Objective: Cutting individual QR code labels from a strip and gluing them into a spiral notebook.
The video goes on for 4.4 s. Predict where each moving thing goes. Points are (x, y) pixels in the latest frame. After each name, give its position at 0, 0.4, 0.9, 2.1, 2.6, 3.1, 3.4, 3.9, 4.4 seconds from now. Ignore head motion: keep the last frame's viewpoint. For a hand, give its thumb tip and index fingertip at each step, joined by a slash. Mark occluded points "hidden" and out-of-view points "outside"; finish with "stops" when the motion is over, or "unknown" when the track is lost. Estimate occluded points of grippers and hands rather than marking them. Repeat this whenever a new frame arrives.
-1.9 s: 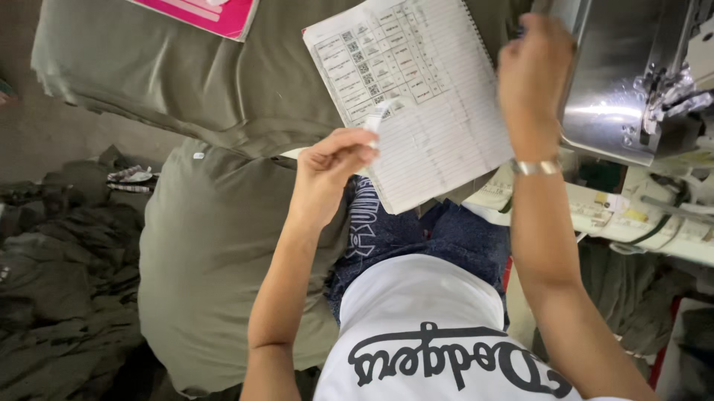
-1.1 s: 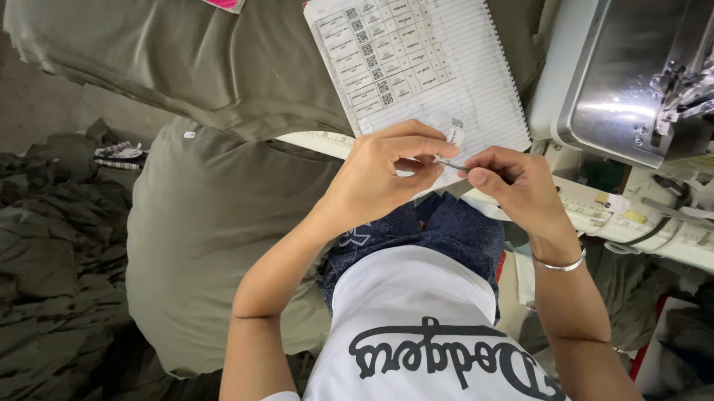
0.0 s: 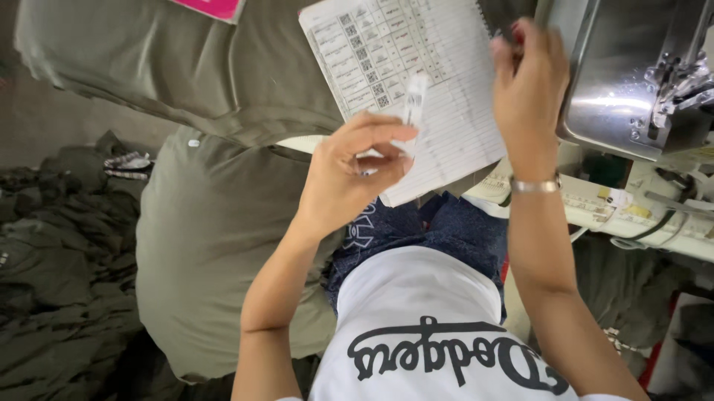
red and blue thread snips: (513, 42) (520, 25) stops
white QR code label strip: (414, 107) (447, 198) (409, 131) (397, 118) (407, 111) stops
left hand: (409, 162)/(416, 134) (412, 224)/(432, 216) (324, 154)/(337, 130) (331, 150)/(363, 128) (327, 154)/(361, 128) (319, 156)/(360, 126) stops
right hand: (498, 41)/(513, 35) (430, 227)/(422, 195) (395, 130)/(399, 129) (378, 115)/(387, 110) (436, 92)/(451, 88) (450, 86)/(454, 82) stops

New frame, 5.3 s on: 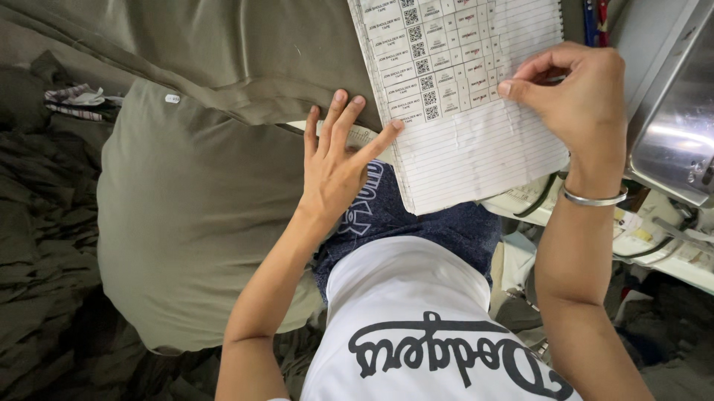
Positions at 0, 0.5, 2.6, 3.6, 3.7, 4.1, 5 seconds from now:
red and blue thread snips: (595, 20) (595, 20) (595, 20) outside outside (513, 181) (511, 185)
white QR code label strip: (447, 107) (449, 107) (469, 116) stops
white QR code label strip: hidden hidden (396, 63) (471, 146) (483, 148) (510, 170) (510, 179)
left hand: (347, 145)/(396, 122) (338, 150)/(394, 121) (438, 49)/(469, 39) (496, 130)/(491, 114) (499, 140)/(485, 120) (519, 172)/(479, 141) (515, 181)/(480, 151)
right hand: (499, 86)/(514, 85) (496, 81)/(523, 82) outside (608, 9)/outside (643, 17)/(638, 16) (533, 176)/(503, 196) (523, 178)/(498, 203)

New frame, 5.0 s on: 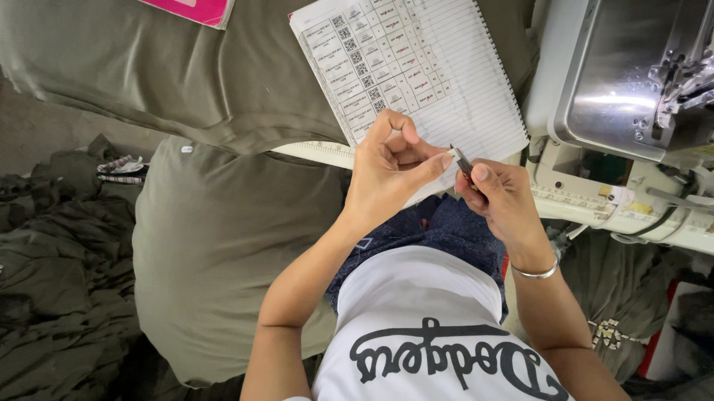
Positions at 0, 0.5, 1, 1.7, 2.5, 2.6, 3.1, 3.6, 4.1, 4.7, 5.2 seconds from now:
red and blue thread snips: (467, 172) (485, 158) (535, 19) (480, 129) (440, 184) (440, 183) outside (515, 12) stops
white QR code label strip: (444, 159) (456, 167) (417, 187) (414, 121) (435, 131) (435, 131) (414, 75) (443, 186) (404, 139) (400, 131) (400, 130)
left hand: (448, 160)/(414, 141) (461, 167)/(428, 148) (432, 161)/(431, 160) (396, 177)/(410, 152) (406, 186)/(427, 156) (407, 186)/(427, 157) (409, 166)/(411, 123) (409, 215)/(431, 202) (333, 172)/(342, 150) (333, 167)/(367, 145) (336, 168)/(366, 142)
right hand: (473, 163)/(461, 190) (495, 148)/(477, 177) (478, 37)/(493, 36) (485, 131)/(472, 125) (435, 186)/(426, 184) (435, 186)/(426, 184) (493, 3)/outside (433, 206)/(431, 181) (395, 137)/(395, 128) (382, 131)/(379, 128) (381, 129)/(381, 126)

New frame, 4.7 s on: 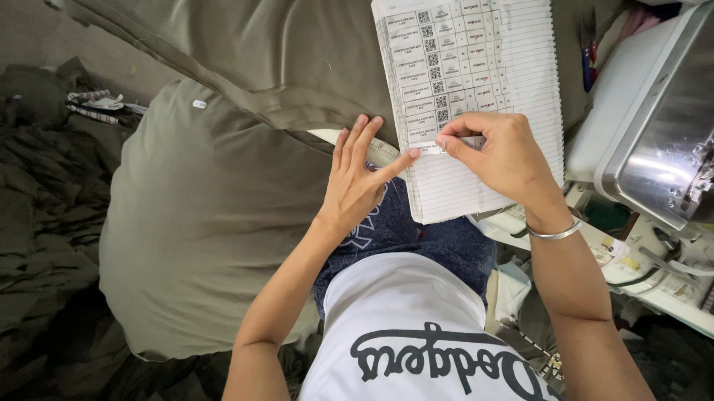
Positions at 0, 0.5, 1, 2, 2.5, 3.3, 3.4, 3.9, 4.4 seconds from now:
left hand: (370, 162)/(419, 150) (371, 164)/(419, 147) (364, 167)/(413, 145) (368, 169)/(414, 145) (368, 170)/(413, 145) (375, 169)/(414, 145) (372, 176)/(413, 145) (364, 166)/(404, 148) (370, 172)/(413, 148)
right hand: (443, 141)/(441, 136) (443, 138)/(443, 135) (485, 136)/(489, 123) (513, 125)/(521, 121) (509, 124)/(518, 121) (507, 124)/(521, 123) (524, 111)/(530, 109) (489, 138)/(473, 136) (531, 123)/(521, 132)

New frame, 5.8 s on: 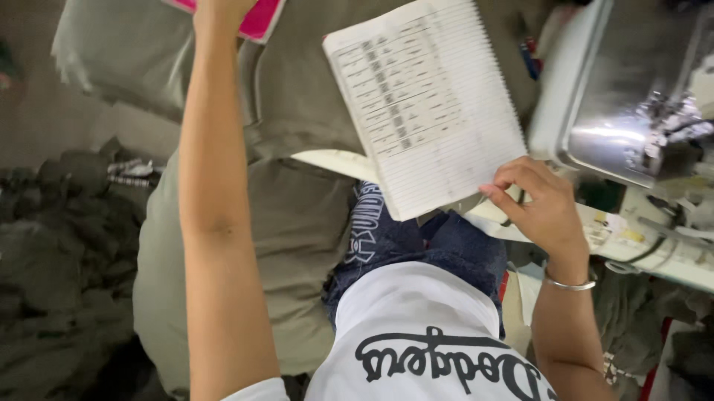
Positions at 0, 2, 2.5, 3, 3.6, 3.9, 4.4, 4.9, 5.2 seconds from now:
white glue bottle with blue tip: hidden (496, 216) (580, 308) (525, 239) (480, 130) (475, 130) (473, 132) (471, 143) (472, 166)
left hand: outside (388, 196)/(385, 164) (388, 203)/(376, 180) (399, 207)/(384, 177) (399, 208)/(384, 182) stops
right hand: (483, 187)/(496, 191) (475, 219)/(506, 206) (513, 326)/(570, 280) (538, 284)/(579, 268) (462, 130)/(491, 120) (456, 131)/(486, 120) (453, 136)/(486, 120) (449, 148)/(486, 130) (451, 169)/(486, 151)

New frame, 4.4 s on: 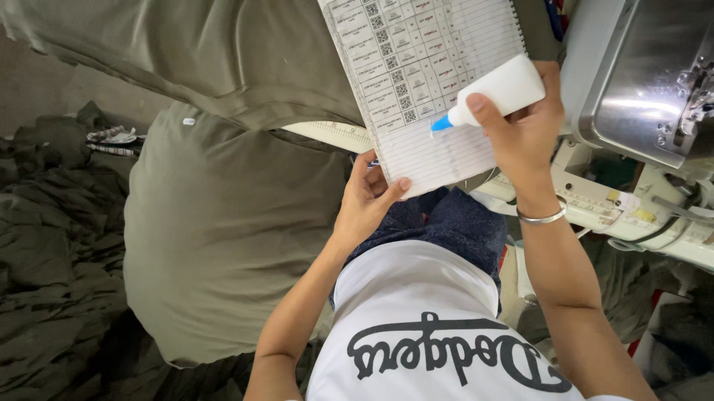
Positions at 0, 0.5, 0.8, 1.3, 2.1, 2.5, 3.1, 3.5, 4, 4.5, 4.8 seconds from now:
white glue bottle with blue tip: (495, 92) (491, 106) (491, 133) (485, 146) (571, 121) (557, 108) (544, 133) (543, 98) (545, 150) (514, 109) (433, 101)
left hand: (405, 182)/(390, 154) (409, 181)/(392, 153) (406, 181)/(392, 153) (406, 182)/(388, 153) (400, 183)/(385, 154) (397, 183)/(382, 155) (398, 184)/(383, 156) (398, 183)/(383, 155) (396, 183)/(382, 155) (394, 186)/(384, 159) (390, 188)/(383, 164)
right hand: (472, 96)/(511, 78) (466, 111)/(510, 89) (467, 136)/(508, 115) (462, 148)/(499, 128) (554, 119)/(594, 97) (538, 106)/(591, 88) (522, 132)/(572, 110) (518, 100)/(567, 77) (521, 149)/(569, 130) (497, 107)/(541, 77) (409, 103)/(450, 74)

